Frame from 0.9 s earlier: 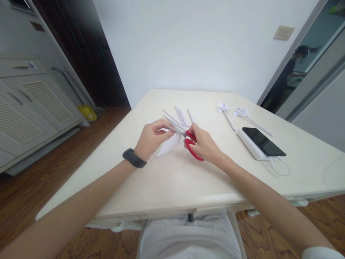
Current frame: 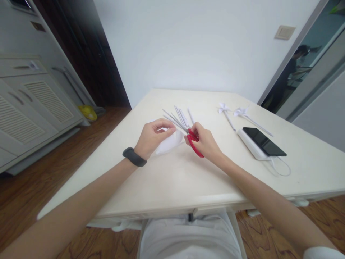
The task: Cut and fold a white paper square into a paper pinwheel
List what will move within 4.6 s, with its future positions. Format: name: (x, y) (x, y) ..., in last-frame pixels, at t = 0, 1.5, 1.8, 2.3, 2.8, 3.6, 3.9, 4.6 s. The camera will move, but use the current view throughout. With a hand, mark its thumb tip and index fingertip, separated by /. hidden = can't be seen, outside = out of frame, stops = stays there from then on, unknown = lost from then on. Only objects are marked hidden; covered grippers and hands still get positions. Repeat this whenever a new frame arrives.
red-handled scissors: (189, 133) (203, 123) (203, 123) (200, 124) (190, 131) (186, 133) (188, 132) (186, 135)
white paper square with slits: (169, 143) (181, 136) (182, 135) (175, 145) (177, 151) stops
left hand: (176, 130)/(175, 131) (176, 127)/(177, 124) (178, 130)/(180, 128) (177, 130)/(176, 133) (182, 137)/(181, 139) (184, 139)/(183, 140) (183, 138)/(183, 140) (180, 133)/(179, 133)
right hand: (187, 139)/(193, 136) (195, 128)/(199, 129) (196, 129)/(198, 129) (193, 130)/(199, 127) (183, 140)/(191, 133) (181, 144)/(188, 135) (182, 141)/(189, 135) (184, 142)/(189, 137)

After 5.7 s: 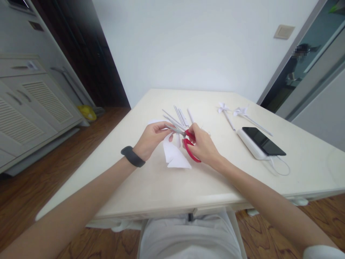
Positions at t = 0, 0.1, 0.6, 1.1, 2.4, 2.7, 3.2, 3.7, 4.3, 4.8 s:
left hand: (175, 132)/(176, 131) (175, 132)/(177, 131) (176, 132)/(177, 132) (176, 133)/(177, 132) (175, 134)/(176, 132) (174, 134)/(176, 132) (174, 135)/(176, 133) (177, 133)/(177, 132) (180, 134)/(179, 136) (182, 139)/(180, 140)

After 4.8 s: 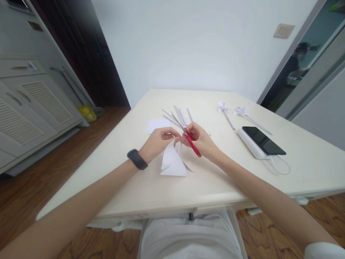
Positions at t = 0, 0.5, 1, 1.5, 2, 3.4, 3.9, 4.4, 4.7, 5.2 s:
red-handled scissors: (187, 133) (198, 125) (200, 125) (202, 122) (190, 133) (256, 128) (281, 127) (277, 131) (280, 129) (280, 132)
white paper square with slits: (174, 160) (176, 141) (180, 138) (179, 140) (178, 149) (169, 148) (171, 148) (170, 149) stops
left hand: (182, 139)/(180, 139) (176, 133)/(177, 133) (175, 131)/(175, 127) (174, 132)/(176, 132) (182, 136)/(182, 136) (179, 135)/(179, 137) (178, 137)/(177, 137) (177, 137)/(175, 136) stops
right hand: (181, 141)/(188, 135) (193, 132)/(197, 129) (196, 132)/(199, 129) (196, 126)/(202, 124) (186, 137)/(191, 132) (252, 129)/(258, 127) (276, 131)/(278, 131) (274, 133)/(278, 135) (276, 132)/(281, 134) (273, 132)/(280, 134)

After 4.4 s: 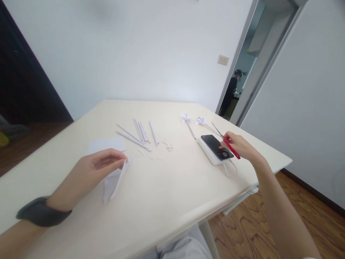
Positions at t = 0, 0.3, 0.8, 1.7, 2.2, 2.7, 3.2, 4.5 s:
red-handled scissors: (225, 140) (227, 138) (227, 139) (214, 140) (226, 134) (234, 132) (236, 137) (233, 133)
right hand: (223, 141)/(227, 143) (225, 140)/(228, 141) (223, 141)/(228, 141) (206, 143)/(218, 138) (217, 137)/(225, 137) (225, 136)/(229, 138) (226, 138)/(231, 139) (223, 133)/(228, 135)

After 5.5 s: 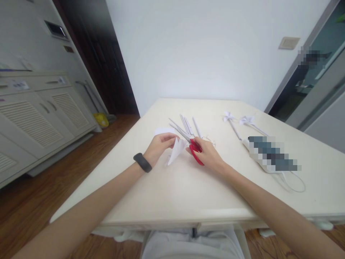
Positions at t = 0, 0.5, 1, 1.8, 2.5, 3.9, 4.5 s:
white paper square with slits: (176, 150) (174, 150) (174, 151) (172, 158) (173, 159) (175, 154) (176, 155)

